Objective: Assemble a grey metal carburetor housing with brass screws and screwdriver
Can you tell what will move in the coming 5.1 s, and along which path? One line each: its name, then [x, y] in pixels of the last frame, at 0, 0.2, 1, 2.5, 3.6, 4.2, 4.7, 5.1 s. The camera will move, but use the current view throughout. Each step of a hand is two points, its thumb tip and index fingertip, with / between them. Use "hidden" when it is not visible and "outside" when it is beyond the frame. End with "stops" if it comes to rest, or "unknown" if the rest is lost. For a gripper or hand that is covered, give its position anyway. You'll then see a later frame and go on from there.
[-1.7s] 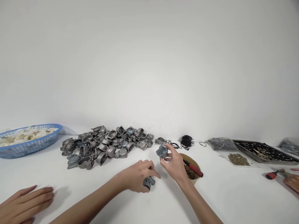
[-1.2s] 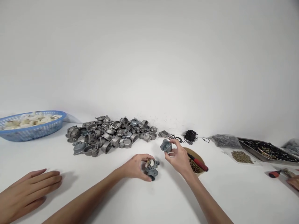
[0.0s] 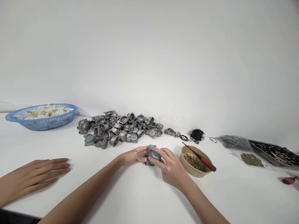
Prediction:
grey metal carburetor body: [150, 160] [151, 161] [152, 160] [156, 161] stops
left hand: [150, 160]/[158, 149] [150, 161]/[158, 150] [152, 161]/[158, 148] [158, 166]/[157, 147] [157, 166]/[157, 147] [157, 163]/[155, 142] [150, 142]/[153, 137] [150, 143]/[153, 141]
right hand: [164, 163]/[150, 160] [160, 166]/[151, 155] [157, 162]/[155, 151] [179, 156]/[185, 161] [183, 165]/[187, 164] [181, 150]/[188, 159] [189, 148]/[188, 156] [191, 148]/[190, 155]

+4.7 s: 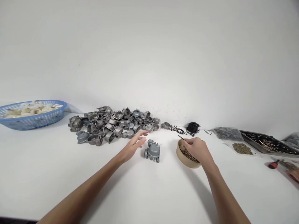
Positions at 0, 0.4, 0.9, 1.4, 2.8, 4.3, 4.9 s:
small brass screw: hidden hidden hidden [185, 140] [164, 146] hidden hidden
left hand: [145, 137]/[149, 132] [146, 138]/[149, 136] [147, 139]/[149, 137] [146, 138]/[149, 137] [151, 152]/[154, 148] [148, 152]/[152, 154] [148, 152]/[151, 154]
right hand: [185, 141]/[184, 148] [186, 141]/[186, 148] [185, 140]/[184, 144] [185, 139]/[185, 143] [169, 143]/[165, 145] unknown

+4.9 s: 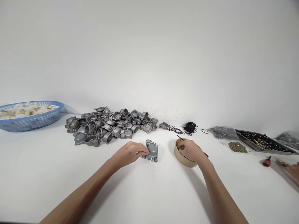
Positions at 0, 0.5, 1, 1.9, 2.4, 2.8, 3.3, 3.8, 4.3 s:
grey metal carburetor bowl cover: [152, 149] [152, 149] [151, 149] [152, 148] [152, 155] [151, 156] [151, 155] stops
red and black screwdriver: [200, 151] [200, 151] [200, 151] [199, 149] [184, 123] [170, 130] [166, 130] [164, 129] [164, 129]
small brass screw: [178, 149] [166, 143] [158, 148] hidden hidden hidden hidden hidden hidden
left hand: [146, 152]/[150, 154] [149, 157]/[149, 155] [153, 161]/[153, 147] [154, 158]/[153, 142] [154, 165]/[158, 150] [154, 165]/[158, 150] [155, 164]/[158, 150] [155, 163]/[157, 150] [154, 166]/[154, 148]
right hand: [183, 150]/[182, 154] [168, 144]/[166, 144] [159, 148]/[159, 148] [200, 151]/[200, 152] [189, 118]/[188, 120] [171, 129]/[170, 132] [165, 130]/[163, 133] [164, 133]/[155, 125] [163, 131]/[157, 121]

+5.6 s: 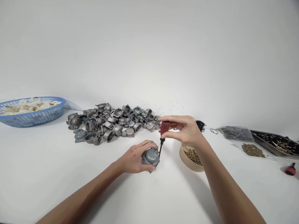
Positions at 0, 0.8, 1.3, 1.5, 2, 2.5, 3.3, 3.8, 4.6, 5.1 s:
left hand: [155, 170]/[158, 150] [154, 169]/[155, 144] [154, 168]/[157, 149] [154, 164]/[157, 149] [154, 161]/[157, 148] stops
right hand: [163, 136]/[158, 122] [166, 134]/[167, 114] [162, 136]/[160, 120] [163, 136]/[160, 120] [163, 135]/[161, 121] [166, 135]/[160, 124] [167, 135]/[159, 124] [166, 135]/[160, 125] [163, 136]/[159, 122] [165, 134]/[157, 120]

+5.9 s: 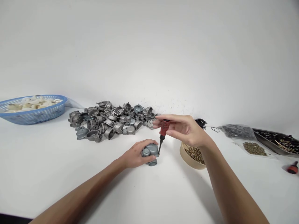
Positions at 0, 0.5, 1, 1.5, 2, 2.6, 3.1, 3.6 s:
grey metal carburetor body: [151, 157] [151, 158] [151, 157] [148, 155] [147, 154] [155, 148] [231, 141] hidden
grey metal carburetor bowl cover: [151, 149] [151, 150] [151, 150] [151, 147] [153, 148] [160, 144] [234, 138] hidden
red and black screwdriver: [164, 131] [164, 130] [165, 129] [215, 142] [210, 149] [203, 158] stops
left hand: [155, 156]/[157, 146] [155, 157]/[158, 146] [155, 157]/[157, 144] [152, 158]/[154, 140] [148, 154]/[151, 138] [145, 145]/[150, 136] [146, 151]/[150, 146] [146, 150]/[149, 146]
right hand: [164, 132]/[156, 118] [164, 132]/[157, 119] [164, 131]/[161, 121] [211, 143]/[217, 142] [180, 149]/[175, 134] [160, 152]/[156, 135] [226, 139]/[239, 133] unknown

